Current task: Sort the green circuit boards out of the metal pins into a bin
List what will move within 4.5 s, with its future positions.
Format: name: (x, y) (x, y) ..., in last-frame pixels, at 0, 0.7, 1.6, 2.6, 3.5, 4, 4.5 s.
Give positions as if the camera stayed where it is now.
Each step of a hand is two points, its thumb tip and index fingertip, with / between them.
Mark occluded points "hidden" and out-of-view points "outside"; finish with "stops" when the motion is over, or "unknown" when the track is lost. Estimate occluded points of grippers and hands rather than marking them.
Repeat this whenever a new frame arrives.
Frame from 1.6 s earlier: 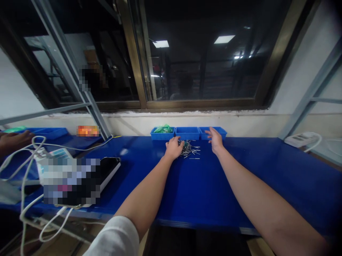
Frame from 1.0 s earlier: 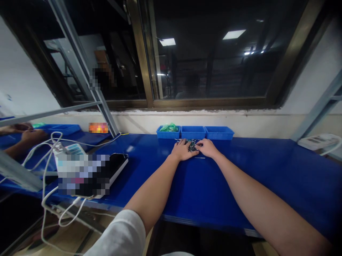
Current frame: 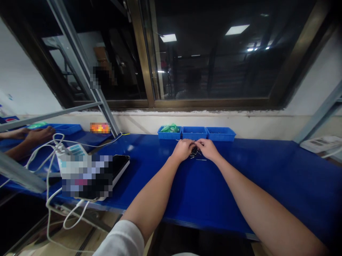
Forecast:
left hand: (194, 146)/(195, 146) (194, 143)/(196, 144) (189, 141)/(188, 139) (191, 144)/(190, 141) (195, 144)/(196, 145) stops
right hand: (196, 143)/(195, 146) (198, 141)/(199, 147) (219, 131)/(209, 137) (208, 144)/(206, 145) (199, 140)/(201, 149) stops

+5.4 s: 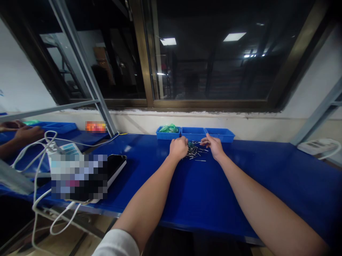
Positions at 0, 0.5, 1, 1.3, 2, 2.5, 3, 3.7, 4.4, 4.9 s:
thin metal pin: (197, 143) (198, 142) (209, 137) hidden hidden hidden hidden hidden hidden hidden
left hand: (186, 140)/(186, 143) (192, 144)/(194, 142) (187, 143)/(188, 142) (185, 145)/(186, 144) (186, 144)/(185, 144) (186, 144)/(187, 143) (185, 145)/(186, 144) (190, 145)/(190, 142) (190, 144)/(191, 145) (190, 141)/(191, 142)
right hand: (207, 134)/(201, 141) (204, 135)/(200, 141) (220, 129)/(211, 136) (223, 130)/(215, 132) (203, 145)/(203, 145) (207, 147)/(205, 147) (208, 147)/(204, 148) (203, 144)/(202, 145) (196, 144)/(195, 143) (202, 141)/(200, 142)

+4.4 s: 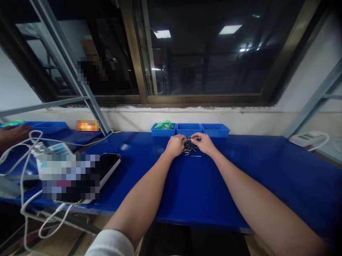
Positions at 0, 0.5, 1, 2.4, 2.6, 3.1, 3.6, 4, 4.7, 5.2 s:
thin metal pin: (191, 139) (194, 138) (203, 132) hidden hidden hidden hidden hidden hidden hidden
thin metal pin: hidden hidden hidden hidden hidden hidden (190, 138) (191, 139) (204, 131) hidden
left hand: (185, 140)/(187, 141) (186, 137)/(186, 138) (181, 141)/(182, 140) (192, 150)/(184, 138) (193, 147)/(184, 138) (189, 141)/(189, 141) (188, 139)/(189, 139) (188, 140)/(189, 139) (181, 139)/(181, 139) (183, 140)/(182, 137)
right hand: (191, 140)/(191, 139) (197, 136)/(196, 138) (206, 133)/(204, 132) (196, 143)/(195, 144) (197, 140)/(195, 141) (192, 137)/(193, 144) (192, 139)/(192, 144) (191, 140)/(191, 139) (205, 137)/(204, 130) (206, 141)/(208, 126)

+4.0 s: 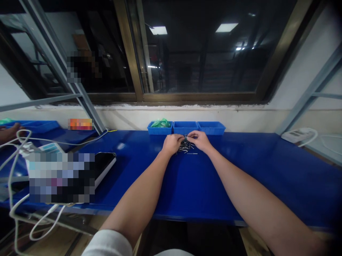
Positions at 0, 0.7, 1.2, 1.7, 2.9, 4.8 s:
thin metal pin: (187, 137) (201, 129) hidden hidden hidden hidden
thin metal pin: hidden hidden hidden hidden (189, 136) (197, 130)
left hand: (184, 138)/(185, 137) (178, 138)/(178, 137) (179, 138)/(179, 136) (193, 153)/(187, 136) (184, 139)/(188, 134) (183, 138)/(177, 135)
right hand: (188, 138)/(188, 137) (202, 135)/(200, 128) (202, 139)/(205, 124) (188, 142)/(190, 139) (188, 137)/(187, 135) (199, 127)/(196, 130)

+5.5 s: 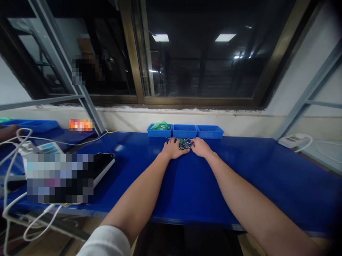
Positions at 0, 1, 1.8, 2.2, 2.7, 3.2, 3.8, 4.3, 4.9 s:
thin metal pin: hidden (187, 140) (191, 138) (202, 135) hidden hidden hidden hidden hidden
left hand: (189, 150)/(181, 140) (185, 141)/(186, 141) (183, 140)/(182, 138) (178, 140)/(178, 137) (179, 142)/(178, 138) (189, 150)/(181, 138) (189, 149)/(181, 139) (188, 147)/(182, 138) (182, 140)/(183, 142)
right hand: (193, 146)/(190, 144) (188, 138)/(189, 145) (195, 136)/(193, 137) (201, 136)/(200, 132) (201, 137)/(205, 129) (193, 140)/(201, 137) (195, 146)/(194, 142) (190, 140)/(190, 140) (188, 138)/(188, 141)

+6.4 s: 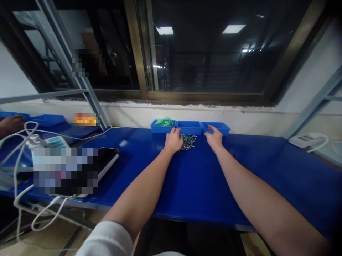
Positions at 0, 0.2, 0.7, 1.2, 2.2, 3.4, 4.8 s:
thin metal pin: hidden hidden hidden hidden (189, 136) (196, 132) hidden
left hand: (181, 135)/(182, 130) (182, 134)/(182, 130) (190, 143)/(183, 135) (192, 143)/(185, 136) (191, 139)/(193, 136) (179, 131)/(179, 129) (194, 147)/(189, 138)
right hand: (206, 133)/(209, 126) (205, 135)/(210, 125) (192, 140)/(193, 137) (193, 140)/(193, 141) (190, 135)/(191, 130) (198, 133)/(196, 130) (192, 140)/(193, 141)

